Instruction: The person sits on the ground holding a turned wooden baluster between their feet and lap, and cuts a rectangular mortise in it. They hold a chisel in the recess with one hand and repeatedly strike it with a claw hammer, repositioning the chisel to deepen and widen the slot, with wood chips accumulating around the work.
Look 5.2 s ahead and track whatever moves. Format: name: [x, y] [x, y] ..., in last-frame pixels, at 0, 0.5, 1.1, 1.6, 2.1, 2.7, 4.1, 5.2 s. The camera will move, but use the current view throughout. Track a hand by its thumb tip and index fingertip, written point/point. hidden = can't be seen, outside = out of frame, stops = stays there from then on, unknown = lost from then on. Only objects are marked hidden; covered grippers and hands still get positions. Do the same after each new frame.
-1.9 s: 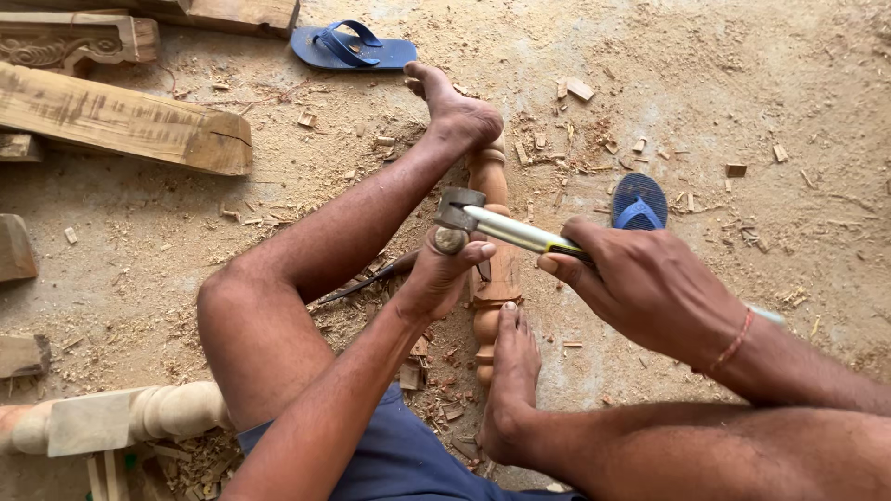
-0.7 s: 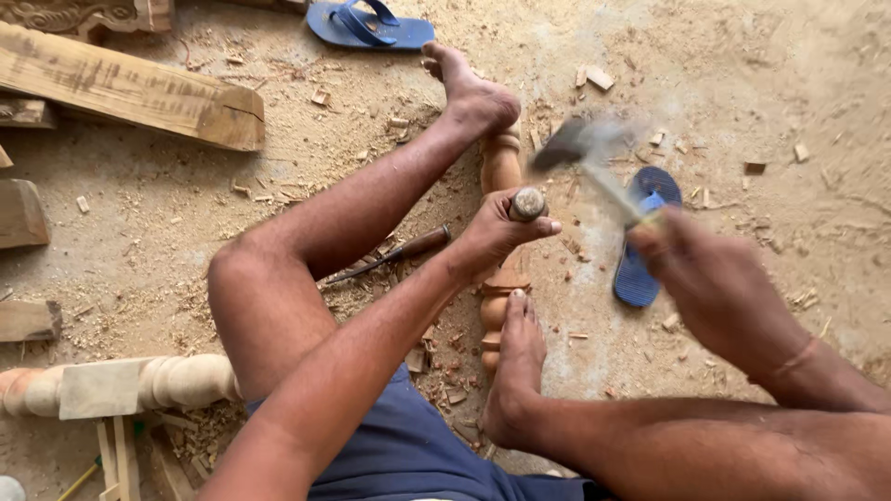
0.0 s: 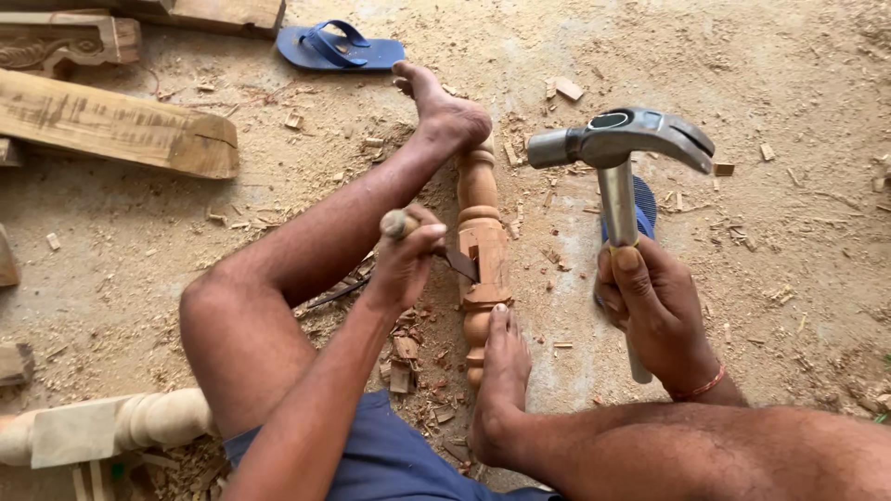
steel claw hammer: [620, 216] [668, 241] [614, 264] [624, 253] [621, 253] [615, 249] [628, 250] [621, 245]
wide flat chisel with worn wooden handle: [429, 245] [508, 244] [402, 255] [357, 295] stops
narrow chisel with metal-capped handle: [341, 291] [341, 291] [341, 291] [341, 291] [393, 265] [456, 180] [471, 171] [469, 181]
left hand: [444, 232]/[429, 236] [531, 234]/[514, 240] [394, 222]/[380, 230] [399, 280]/[386, 240] [404, 267]/[407, 260] [464, 152]/[445, 134] [488, 142]/[480, 143] [472, 143]/[478, 147]
right hand: [631, 257]/[610, 281] [657, 275]/[623, 279] [583, 259]/[582, 285] [594, 245]/[594, 268] [587, 248]/[588, 271] [583, 245]/[582, 267] [594, 251]/[594, 278] [589, 247]/[587, 266]

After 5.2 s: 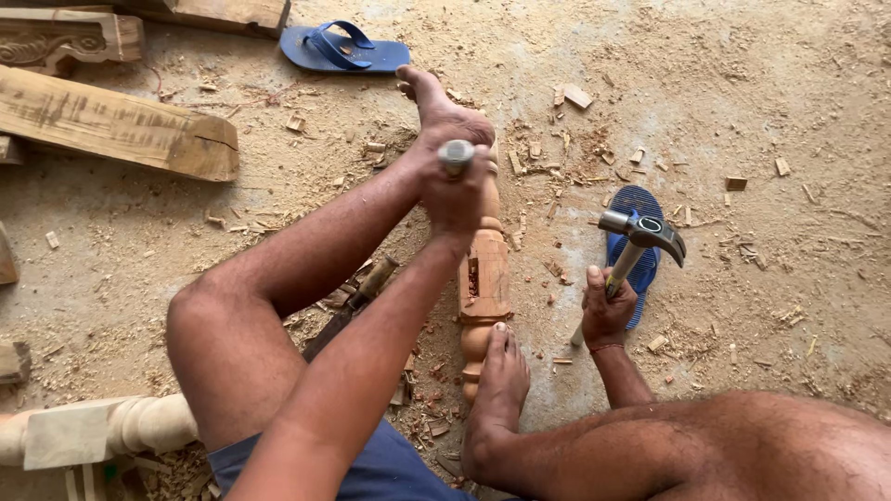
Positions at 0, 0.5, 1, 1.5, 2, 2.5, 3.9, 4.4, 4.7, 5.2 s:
steel claw hammer: [625, 260] [626, 268] [621, 275] [635, 260] [603, 188] [618, 195] [758, 61] [603, 175] [607, 173] [604, 160]
narrow chisel with metal-capped handle: [461, 209] [485, 214] [484, 207] [489, 208] [492, 207] [492, 205] [494, 199] [495, 201] [497, 211] [493, 201]
left hand: [473, 154]/[480, 158] [523, 184]/[508, 201] [525, 181]/[503, 195] [537, 176]/[518, 190] [550, 178]/[529, 193] [550, 170]/[530, 187] [543, 167]/[523, 179] [542, 164]/[521, 175] [534, 172]/[519, 190] [537, 161]/[519, 179]
right hand: [592, 261]/[590, 281] [592, 264]/[590, 285] [587, 271]/[588, 293] [625, 275]/[610, 286] [616, 220]/[613, 253] [619, 217]/[625, 249] [743, 61]/[691, 113] [600, 184]/[613, 222] [610, 178]/[610, 220] [604, 166]/[616, 207]

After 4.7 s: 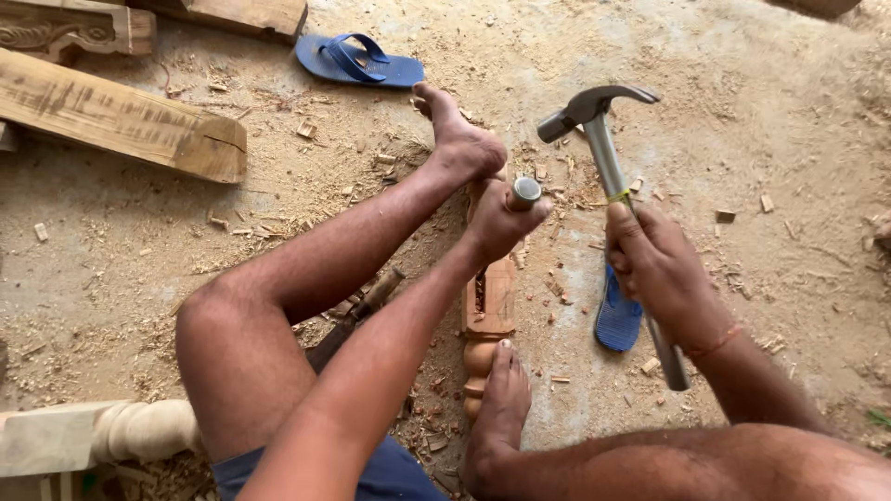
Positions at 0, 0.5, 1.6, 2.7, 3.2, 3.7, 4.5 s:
steel claw hammer: [620, 202] [617, 189] [632, 159] [614, 136] [659, 111] [592, 142] [612, 268]
narrow chisel with metal-capped handle: [504, 230] [500, 219] [504, 222] [498, 222] [493, 223] [493, 226] [473, 226]
left hand: [541, 194]/[526, 210] [545, 183]/[526, 200] [547, 188]/[534, 200] [536, 187]/[526, 196] [534, 185]/[524, 192] [533, 186]/[523, 193] [489, 174]/[490, 174]
right hand: [623, 207]/[619, 246] [617, 195]/[626, 234] [637, 182]/[643, 211] [609, 164]/[625, 202] [667, 90]/[637, 135] [587, 170]/[598, 200] [586, 250]/[574, 273]

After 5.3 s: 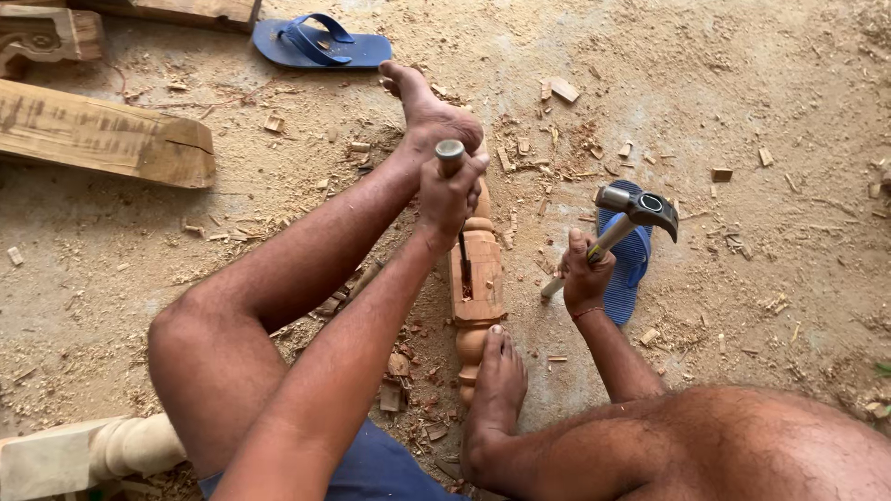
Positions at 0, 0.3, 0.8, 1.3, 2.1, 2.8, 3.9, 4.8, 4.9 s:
steel claw hammer: [608, 239] [601, 237] [575, 158] [625, 74] [613, 84] [563, 96] [605, 172] [594, 231] [589, 234]
narrow chisel with metal-capped handle: [457, 212] [473, 220] [473, 213] [472, 210] [472, 209] [473, 212] [471, 223] [441, 209] [448, 226]
left hand: [483, 158]/[477, 176] [508, 172]/[496, 195] [508, 167]/[499, 178] [503, 162]/[497, 174] [508, 174]/[494, 180] [505, 173]/[496, 180] [486, 185]/[489, 198] [459, 159]/[453, 173] [468, 179]/[461, 194]
right hand: [575, 219]/[571, 245] [573, 224]/[569, 247] [587, 163]/[599, 193] [622, 71]/[608, 105] [587, 88]/[607, 110] [560, 76]/[573, 114] [563, 178]/[564, 209] [563, 216]/[558, 242] [556, 218]/[553, 242]

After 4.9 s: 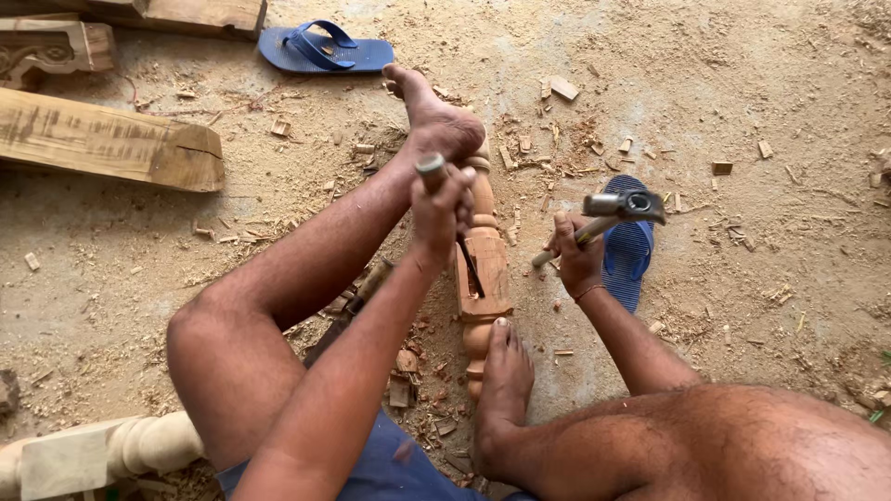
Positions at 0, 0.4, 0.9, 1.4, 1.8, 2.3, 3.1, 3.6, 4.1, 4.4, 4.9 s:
steel claw hammer: [592, 230] [585, 237] [582, 235] [624, 212] [624, 242] [611, 250] stops
narrow chisel with metal-capped handle: [452, 223] [458, 216] [462, 230] [480, 250] [480, 253] [496, 348] [454, 235] [453, 196] [459, 200] stops
left hand: [471, 176]/[465, 191] [479, 171]/[475, 183] [490, 190]/[482, 211] [522, 233]/[505, 249] [515, 239]/[505, 249] [536, 384]/[525, 378] [476, 195]/[472, 210] [485, 153]/[477, 171] [486, 158]/[477, 169] [479, 150]/[474, 161] [482, 148]/[479, 150]
right hand: [559, 214]/[557, 239] [548, 224]/[549, 242] [552, 221]/[551, 246] [624, 247]/[606, 263] [627, 275]/[625, 293] [578, 260]/[587, 286] [579, 258]/[578, 274] stops

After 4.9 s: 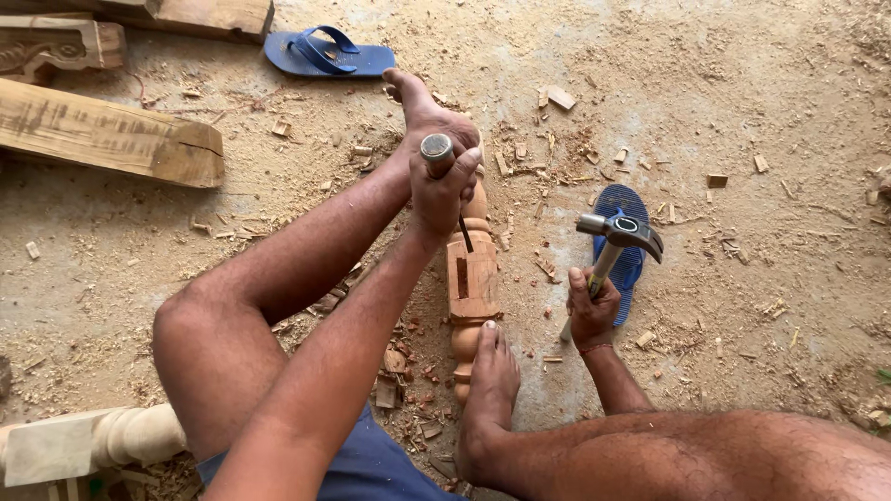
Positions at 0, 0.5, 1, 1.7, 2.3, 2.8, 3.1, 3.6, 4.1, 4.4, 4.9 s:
steel claw hammer: [604, 263] [606, 264] [606, 263] [601, 265] [602, 264] [602, 262] [605, 262] [747, 153] [747, 63] [635, 121] [599, 153]
narrow chisel with metal-capped handle: [452, 196] [447, 202] [476, 197] [462, 200] [459, 200] [498, 199] [468, 194] [475, 194] [475, 196] stops
left hand: [475, 152]/[472, 154] [470, 159]/[465, 173] [514, 164]/[504, 170] [496, 149]/[484, 162] [489, 151]/[481, 170] [550, 163]/[529, 184] [503, 150]/[492, 166] [518, 144]/[507, 160] [522, 146]/[508, 171] [523, 148]/[510, 172] [525, 166]/[506, 181]
right hand: [573, 267]/[575, 283] [575, 263]/[576, 279] [574, 261]/[575, 277] [569, 263]/[569, 280] [568, 263]/[569, 278] [571, 261]/[573, 277] [576, 262]/[578, 277] [736, 173]/[691, 195] [730, 75]/[678, 129] [648, 129]/[631, 172] [623, 183]/[626, 220]

